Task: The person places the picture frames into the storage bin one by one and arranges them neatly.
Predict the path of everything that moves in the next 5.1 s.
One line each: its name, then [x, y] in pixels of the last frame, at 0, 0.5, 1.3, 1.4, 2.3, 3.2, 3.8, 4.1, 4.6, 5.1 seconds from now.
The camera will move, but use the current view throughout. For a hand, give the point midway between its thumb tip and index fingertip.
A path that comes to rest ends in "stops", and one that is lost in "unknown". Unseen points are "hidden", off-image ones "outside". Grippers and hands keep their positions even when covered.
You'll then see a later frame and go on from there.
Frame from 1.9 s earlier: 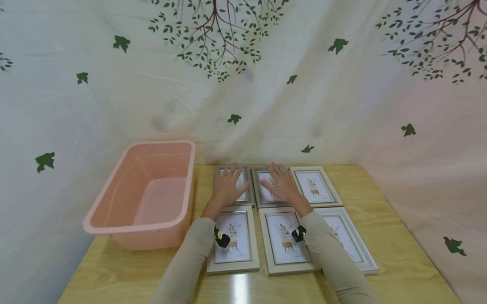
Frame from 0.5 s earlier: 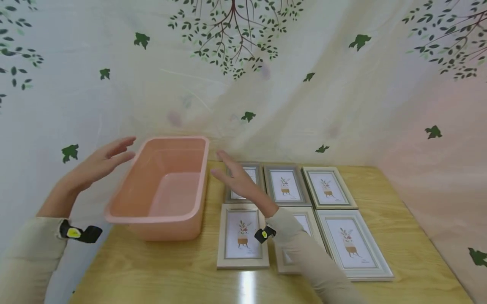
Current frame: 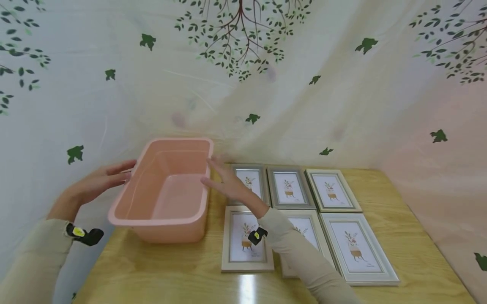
pink plastic storage bin: [169, 187] [175, 186] [193, 186] stops
left hand: [135, 169] [143, 169] [161, 169] [162, 169] [163, 166] stops
right hand: [205, 167] [212, 170] [231, 169] [232, 169] [232, 169] [313, 150] [347, 169] [349, 174] [348, 181] [346, 184]

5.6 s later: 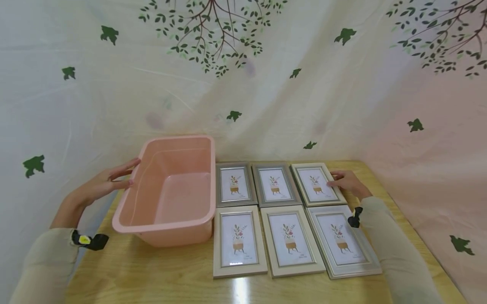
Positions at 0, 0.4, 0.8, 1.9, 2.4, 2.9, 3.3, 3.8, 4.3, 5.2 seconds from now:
cream-gold picture frame: [317, 183] [317, 183] [316, 183] [316, 179] [317, 177] [319, 174] [320, 170] [319, 163] [316, 152] [267, 130]
right hand: [329, 179] [328, 178] [327, 176] [329, 169] [331, 166] [336, 163] [339, 161] [341, 155] [339, 146] [292, 124]

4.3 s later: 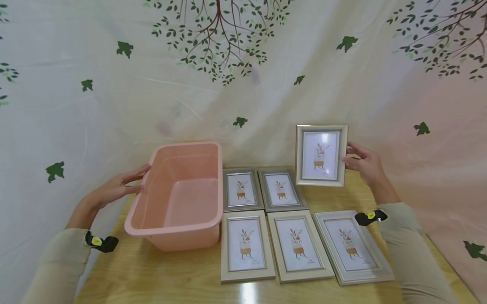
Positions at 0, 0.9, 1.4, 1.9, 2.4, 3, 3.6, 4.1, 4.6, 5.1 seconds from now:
cream-gold picture frame: [321, 155] [272, 135] [245, 128] [219, 125] [196, 129] [184, 138] [183, 147] [183, 152] [183, 157] [185, 164]
right hand: [344, 149] [297, 128] [270, 121] [244, 119] [221, 122] [206, 129] [201, 137] [199, 141] [197, 145] [195, 150]

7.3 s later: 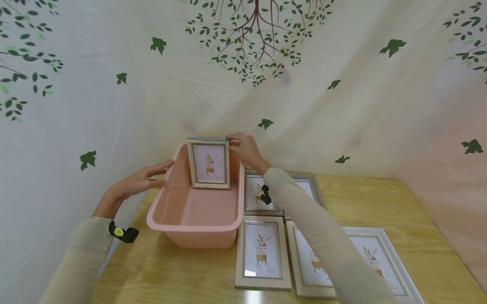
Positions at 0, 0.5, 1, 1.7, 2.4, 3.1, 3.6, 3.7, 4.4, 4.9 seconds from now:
silver-gray picture frame: [304, 189] [304, 189] [304, 189] [304, 189] [304, 189] [304, 189] [304, 189] [304, 189] [310, 201] [310, 198]
right hand: [227, 142] [227, 144] [241, 143] [293, 160] [319, 182] [320, 187] [317, 187] [317, 187] [316, 184] [318, 179]

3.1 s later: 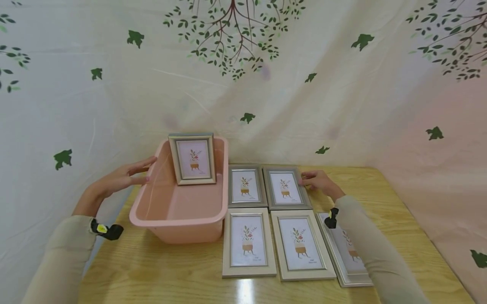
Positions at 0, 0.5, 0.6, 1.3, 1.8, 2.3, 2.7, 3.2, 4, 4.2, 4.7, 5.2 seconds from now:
silver-gray picture frame: [286, 187] [286, 187] [286, 187] [285, 185] [285, 183] [285, 181] [284, 179] [285, 177] [284, 167] [282, 160] [267, 142] [246, 121]
right hand: [302, 178] [300, 179] [299, 178] [298, 176] [299, 171] [300, 168] [301, 165] [305, 163] [306, 151] [305, 144] [293, 124] [274, 105]

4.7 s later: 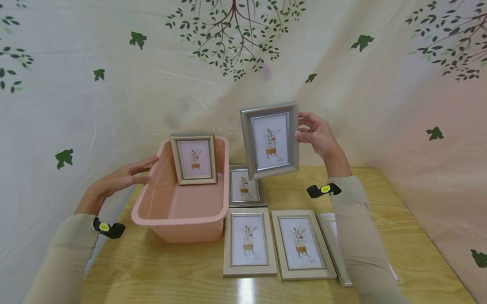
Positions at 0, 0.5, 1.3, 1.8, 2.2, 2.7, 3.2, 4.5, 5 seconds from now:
silver-gray picture frame: [271, 140] [249, 121] [205, 122] [188, 134] [188, 141] [191, 148] [191, 153] [192, 163] [193, 164]
right hand: [293, 124] [275, 105] [234, 110] [217, 121] [214, 128] [216, 135] [214, 141] [205, 152] [205, 151]

